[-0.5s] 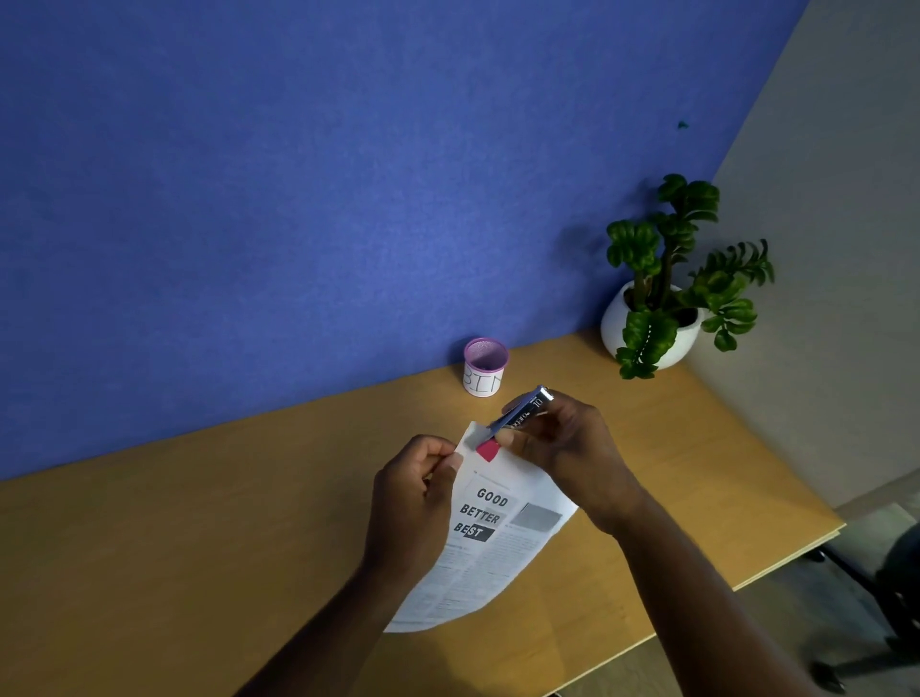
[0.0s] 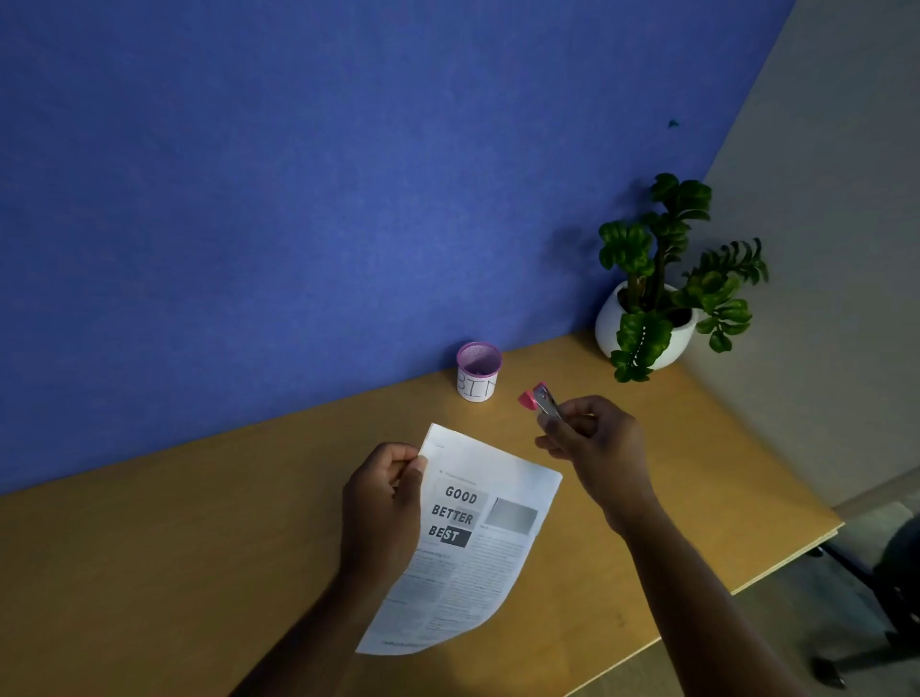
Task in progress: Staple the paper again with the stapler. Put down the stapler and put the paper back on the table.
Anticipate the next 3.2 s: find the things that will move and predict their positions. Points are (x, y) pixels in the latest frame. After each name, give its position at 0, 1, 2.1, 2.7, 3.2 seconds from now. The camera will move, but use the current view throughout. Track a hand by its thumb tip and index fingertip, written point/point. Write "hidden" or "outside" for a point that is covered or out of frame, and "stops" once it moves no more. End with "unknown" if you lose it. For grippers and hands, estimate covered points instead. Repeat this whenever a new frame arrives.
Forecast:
printed white paper sheets: (456, 543) (438, 518) (406, 436) (416, 465) (417, 456)
pink and silver stapler: (549, 410) (583, 490) (578, 496) stops
left hand: (413, 459)/(426, 461) (400, 443)/(410, 444) (350, 472)/(359, 476) (368, 509)/(375, 491) (367, 503)/(379, 500)
right hand: (544, 418)/(556, 419) (576, 491)/(596, 494) (482, 473)/(473, 473) (481, 483)/(471, 487) (466, 475)/(474, 481)

